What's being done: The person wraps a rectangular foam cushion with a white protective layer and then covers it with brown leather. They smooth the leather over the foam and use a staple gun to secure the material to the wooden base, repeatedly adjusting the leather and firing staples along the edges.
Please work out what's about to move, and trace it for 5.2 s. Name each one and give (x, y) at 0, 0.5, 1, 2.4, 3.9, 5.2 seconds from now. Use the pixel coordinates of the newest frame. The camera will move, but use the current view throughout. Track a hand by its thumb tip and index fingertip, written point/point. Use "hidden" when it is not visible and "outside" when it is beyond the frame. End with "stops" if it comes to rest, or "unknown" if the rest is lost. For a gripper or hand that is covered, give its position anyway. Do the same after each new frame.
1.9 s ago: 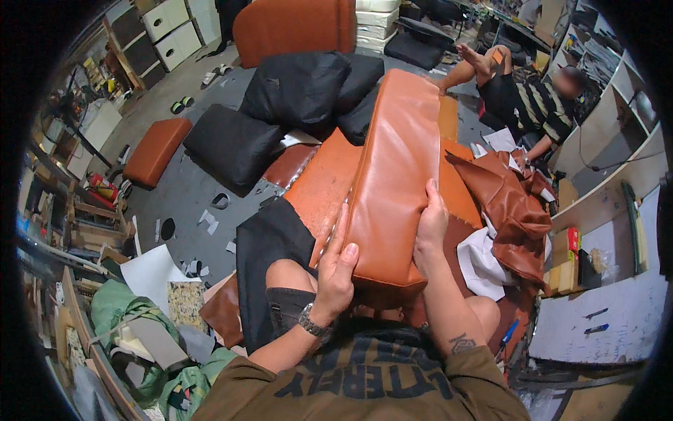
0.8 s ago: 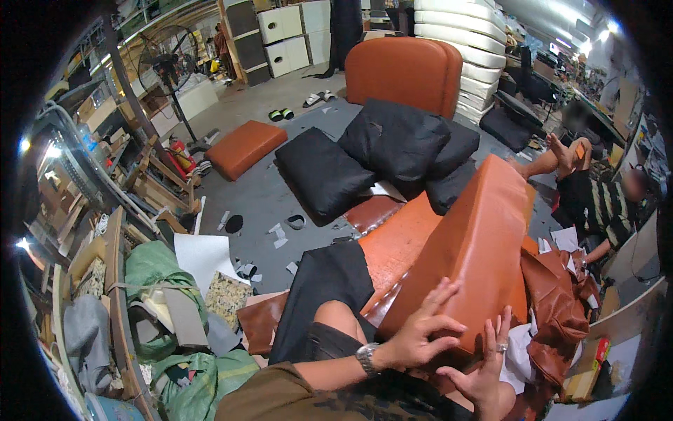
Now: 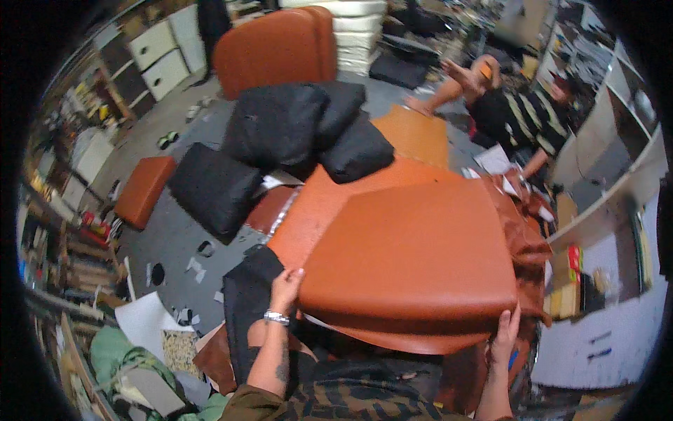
brown leather cushion with wooden base: (408, 263) (409, 268) (400, 313) (409, 245) (412, 260) (405, 263)
black fabric sheet: (250, 289) (250, 289) (250, 289) (249, 315) (218, 391) (218, 391)
left hand: (301, 270)/(295, 270) (298, 251)/(305, 245) (261, 293)/(268, 276) (266, 384)/(257, 372) outside outside
right hand: (507, 311)/(511, 292) (511, 302)/(513, 284) (544, 287)/(525, 281) (534, 189)/(536, 204) (540, 205)/(542, 206) (536, 213)/(546, 205)

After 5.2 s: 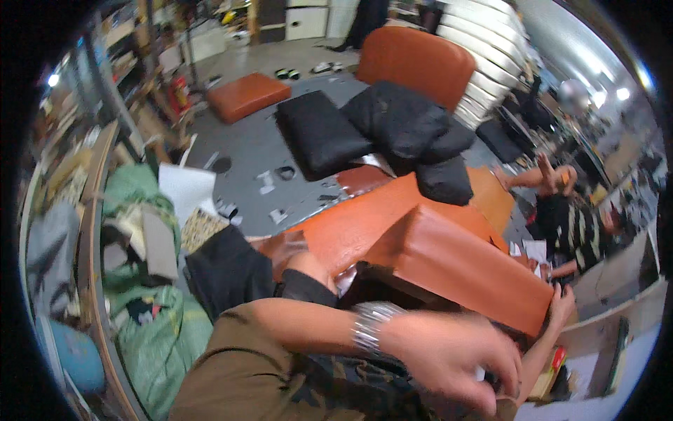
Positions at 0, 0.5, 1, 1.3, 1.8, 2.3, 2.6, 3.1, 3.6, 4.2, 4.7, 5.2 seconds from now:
brown leather cushion with wooden base: (457, 268) (493, 284) (493, 284) (493, 284) (493, 284) (493, 284) (493, 284) (493, 284) (493, 284) (493, 284) (485, 261) (468, 260)

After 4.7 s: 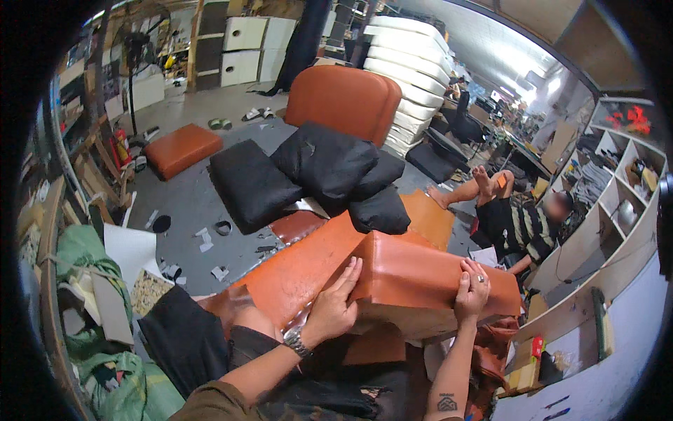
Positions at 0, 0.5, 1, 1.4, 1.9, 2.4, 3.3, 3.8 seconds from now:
brown leather cushion with wooden base: (426, 286) (401, 291) (405, 293) (410, 290) (416, 287) (425, 312) (449, 330) (474, 329)
left hand: (359, 302)/(357, 261) (331, 303)/(339, 286) (348, 295)/(343, 284) (337, 298)/(341, 286) (324, 291)/(356, 262) (369, 332)/(370, 268) (503, 334)/(506, 321) (506, 330)/(499, 327)
right hand: (464, 275)/(463, 264) (363, 303)/(350, 290) (353, 294)/(359, 273) (362, 293)/(362, 287) (470, 301)/(475, 300) (518, 318)/(514, 315) (484, 368)/(473, 356) (492, 359)/(480, 353)

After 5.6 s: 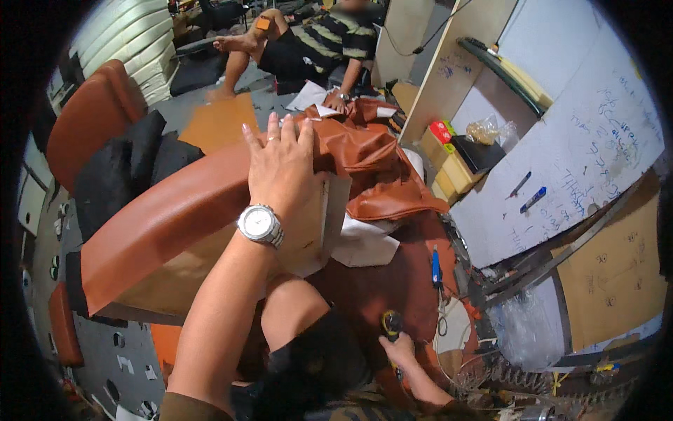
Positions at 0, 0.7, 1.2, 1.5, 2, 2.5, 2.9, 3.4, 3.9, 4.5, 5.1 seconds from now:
brown leather cushion with wooden base: (216, 232) (194, 229) (205, 242) (185, 263) (174, 262) (185, 231) (166, 234) (145, 237) (143, 242) (144, 241) (142, 234)
yellow and black staple gun: (391, 326) (353, 213) (371, 285) hidden hidden hidden (356, 318) (356, 318) (356, 318) (274, 282) (118, 315)
left hand: (311, 171)/(304, 117) (302, 153)/(304, 120) (338, 170)/(331, 136) (354, 201)/(322, 128) (92, 301)/(100, 290) (100, 262)/(110, 250) (94, 268)/(105, 255) (108, 292)/(92, 270) (118, 284)/(90, 259) (123, 282)/(95, 254) (127, 283)/(95, 259)
right hand: (382, 338)/(390, 339) (332, 228)/(338, 219) (367, 292)/(376, 282) (396, 217)/(399, 199) (260, 148)/(303, 128) (149, 306)/(155, 302) (119, 305)/(131, 317) (110, 298)/(119, 313) (329, 282)/(343, 276) (290, 287)/(293, 275) (159, 299)/(162, 288)

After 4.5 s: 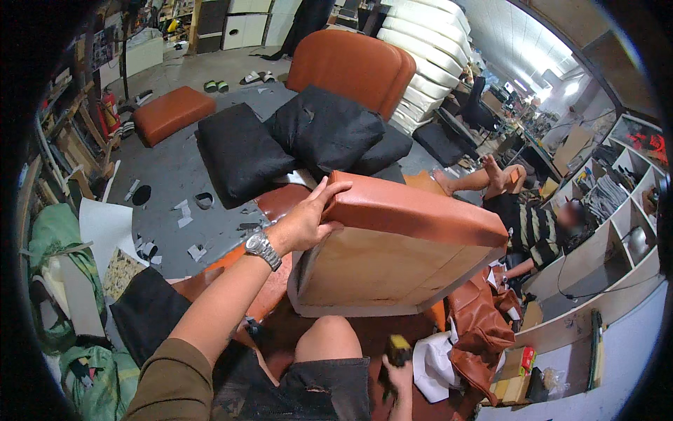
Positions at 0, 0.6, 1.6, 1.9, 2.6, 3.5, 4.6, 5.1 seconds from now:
brown leather cushion with wooden base: (397, 247) (409, 248) (409, 274) (406, 277) (418, 302) (422, 288) (407, 278) (411, 277)
yellow and black staple gun: (397, 353) (357, 269) hidden hidden hidden hidden (370, 392) (461, 322)
left hand: (333, 230)/(345, 187) (336, 236)/(348, 192) (338, 278)/(334, 242) (297, 202)/(300, 197) (424, 236)/(405, 207) (471, 274)/(443, 231) (425, 273)/(433, 221) (423, 274)/(430, 222)
right hand: (383, 360)/(391, 355) (337, 275)/(346, 272) (469, 282)/(458, 273) (442, 274)/(423, 268) (459, 296)/(441, 289) (447, 308)/(434, 300) (353, 402)/(367, 399) (426, 321)/(425, 317)

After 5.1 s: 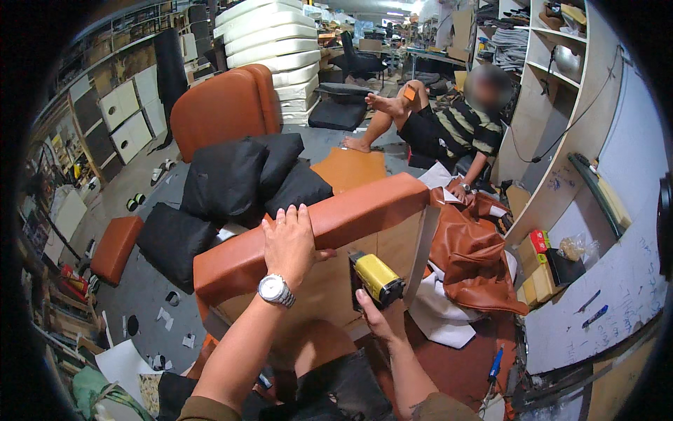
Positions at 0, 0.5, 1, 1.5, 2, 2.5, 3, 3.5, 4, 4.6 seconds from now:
brown leather cushion with wooden base: (316, 263) (320, 264) (332, 262) (350, 255) (362, 264) (358, 266) (344, 258) (337, 253) (333, 258) (330, 265)
yellow and black staple gun: (375, 279) (396, 323) (423, 356) (423, 356) (423, 356) (423, 356) (413, 346) (443, 245) (410, 265) (403, 270)
left hand: (327, 253)/(299, 207) (326, 258)/(300, 208) (383, 197)/(378, 186) (381, 213)/(389, 199) (392, 221)/(409, 202) (389, 226)/(378, 182) (391, 231)/(376, 187) (391, 232)/(375, 187) (376, 239)/(382, 190) (351, 256)/(363, 198)
right hand: (358, 293)/(362, 287) (388, 331)/(403, 320) (404, 236)/(388, 243) (396, 232)/(388, 239) (398, 234)/(387, 237) (389, 252)/(384, 256) (406, 358)/(422, 348) (420, 250)/(418, 260) (384, 273)/(389, 262) (377, 276)/(383, 266)

